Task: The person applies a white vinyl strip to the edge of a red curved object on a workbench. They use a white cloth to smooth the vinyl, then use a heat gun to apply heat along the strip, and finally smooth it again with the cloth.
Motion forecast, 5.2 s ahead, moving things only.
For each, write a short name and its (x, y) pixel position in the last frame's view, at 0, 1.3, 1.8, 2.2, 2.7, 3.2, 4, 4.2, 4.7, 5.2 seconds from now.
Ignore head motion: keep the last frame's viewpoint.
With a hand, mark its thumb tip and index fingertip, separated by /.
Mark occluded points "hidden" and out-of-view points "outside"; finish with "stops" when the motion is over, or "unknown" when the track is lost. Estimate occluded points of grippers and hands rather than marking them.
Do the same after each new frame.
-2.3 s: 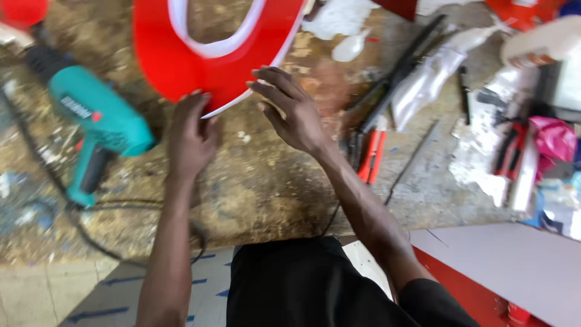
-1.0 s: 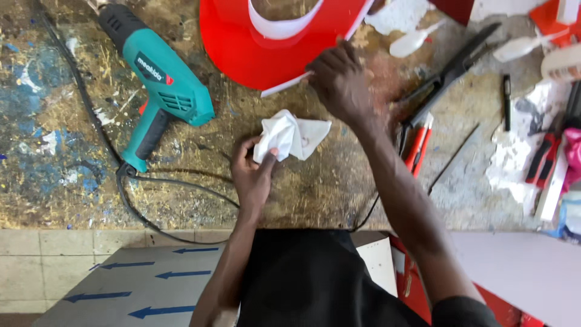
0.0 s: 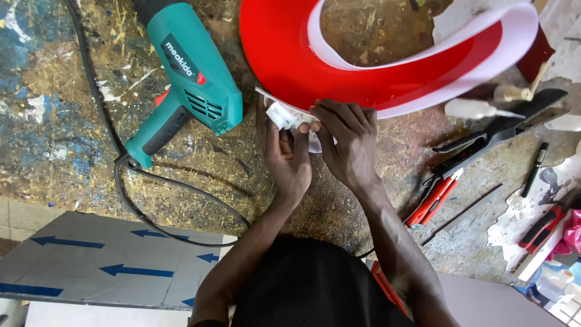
red curved letter with white edge strip: (304, 73) (318, 67) (312, 65) (311, 56) (315, 52) (308, 60) (297, 61) stops
white cloth: (292, 123) (279, 127) (262, 124) (262, 98) (266, 94) (266, 100) (323, 158) stops
teal heat gun: (189, 77) (172, 61) (123, 59) stops
small white glue bottle: (472, 109) (382, 114) (331, 109) (325, 105) (330, 108) (321, 100) (323, 99) (324, 98) (322, 98) (323, 91)
left hand: (305, 127)/(278, 104) (259, 120)/(231, 92) (256, 137)/(256, 126) (264, 114)/(252, 90) (276, 107)/(267, 92) (273, 107)/(265, 95) (285, 125)/(256, 88) (267, 120)/(245, 78) (267, 92)/(269, 73) (275, 80)/(266, 83)
right hand: (313, 121)/(309, 111) (371, 109)/(376, 91) (319, 120)/(316, 104) (308, 113)/(305, 104) (317, 113)/(311, 107) (297, 101)/(303, 103) (298, 104)/(302, 105) (298, 103)/(303, 103) (294, 102)/(297, 105) (298, 93)/(300, 97)

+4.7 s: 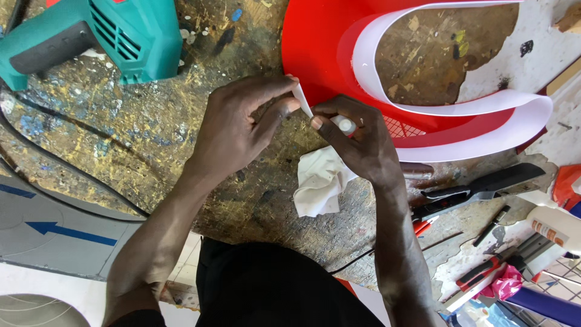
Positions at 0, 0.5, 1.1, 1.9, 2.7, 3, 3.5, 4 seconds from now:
red curved letter with white edge strip: (332, 77) (334, 83) (338, 85) (348, 59) (348, 57) (343, 69) (335, 97) (338, 96)
small white glue bottle: (345, 125) (349, 118) (380, 104) (357, 101) (354, 102) (378, 118) (424, 70) (395, 54)
left hand: (290, 104)/(298, 82) (304, 95)/(291, 93) (296, 92)/(288, 88) (292, 94)/(281, 84) (293, 96)/(281, 90) (295, 92)/(284, 83) stops
right hand: (313, 120)/(313, 121) (323, 114)/(319, 113) (371, 113)/(381, 71) (340, 107)/(353, 92) (332, 109)/(349, 91) (365, 126)/(379, 107) (405, 76)/(423, 56) (418, 80)/(447, 26)

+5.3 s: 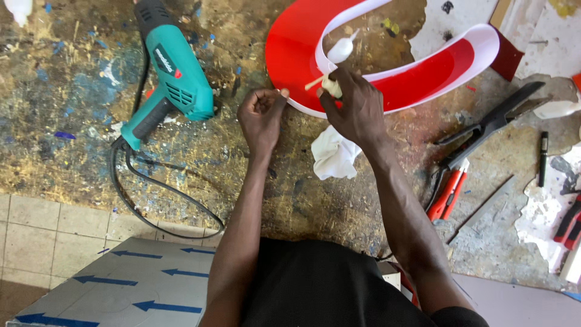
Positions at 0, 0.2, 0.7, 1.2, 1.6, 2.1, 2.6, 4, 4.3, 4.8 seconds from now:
red curved letter with white edge strip: (300, 80) (299, 76) (302, 82) (307, 86) (309, 88) (303, 76) (295, 70) (314, 86) (317, 85) (324, 85)
brown spray bottle with cream nozzle: (334, 88) (337, 87) (352, 89) (411, 133) (406, 141) (399, 151) stops
left hand: (287, 91)/(278, 95) (287, 91)/(278, 94) (287, 91)/(278, 94) (287, 91)/(277, 95) (285, 93)/(278, 100) (283, 93)/(277, 101) (282, 93)/(277, 101) (290, 92)/(281, 96) (292, 95)/(280, 91) (311, 102)/(298, 103)
right hand: (325, 95)/(331, 81) (323, 84)/(337, 90) (344, 77)/(351, 92) (403, 124)/(406, 128) (368, 107)/(362, 104) (297, 102)/(293, 103) (300, 99)/(295, 104) (403, 100)/(457, 86) (405, 104)/(463, 86) (419, 82)/(461, 41)

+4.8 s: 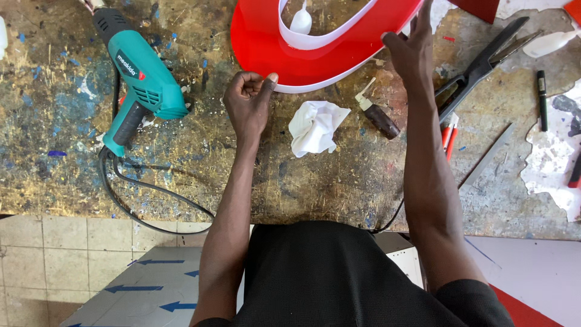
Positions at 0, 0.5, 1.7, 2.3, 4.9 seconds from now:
red curved letter with white edge strip: (286, 58) (285, 55) (288, 63) (287, 59) (268, 59)
white cloth: (316, 127) (316, 127) (341, 149) stops
left hand: (274, 76)/(264, 81) (278, 77)/(269, 83) (284, 77)/(268, 84) (282, 79)/(268, 88) (267, 88)/(279, 78)
right hand: (387, 36)/outside (387, 20)/outside (357, 122)/(343, 126) (286, 87)/(291, 86) unknown

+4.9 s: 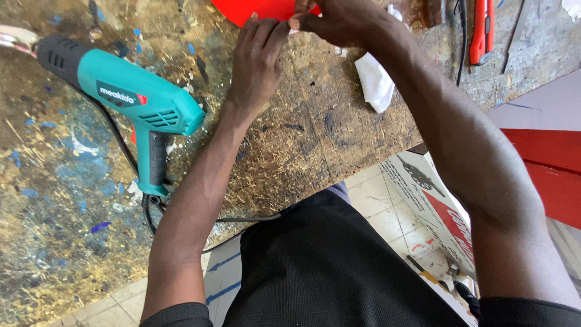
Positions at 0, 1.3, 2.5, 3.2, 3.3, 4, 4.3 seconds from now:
red curved letter with white edge strip: (263, 7) outside stops

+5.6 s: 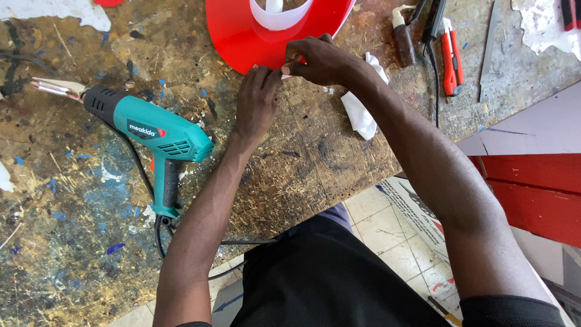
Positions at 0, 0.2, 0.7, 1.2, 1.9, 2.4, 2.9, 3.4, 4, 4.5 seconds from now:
right hand: (281, 71)/(293, 70) (282, 71)/(292, 68) (281, 71)/(292, 67) (283, 70)/(287, 66) (282, 70)/(287, 65) (282, 71)/(288, 69) (281, 71)/(288, 69) (280, 60)/(292, 70) (287, 67)/(295, 71) (304, 56)/(307, 41)

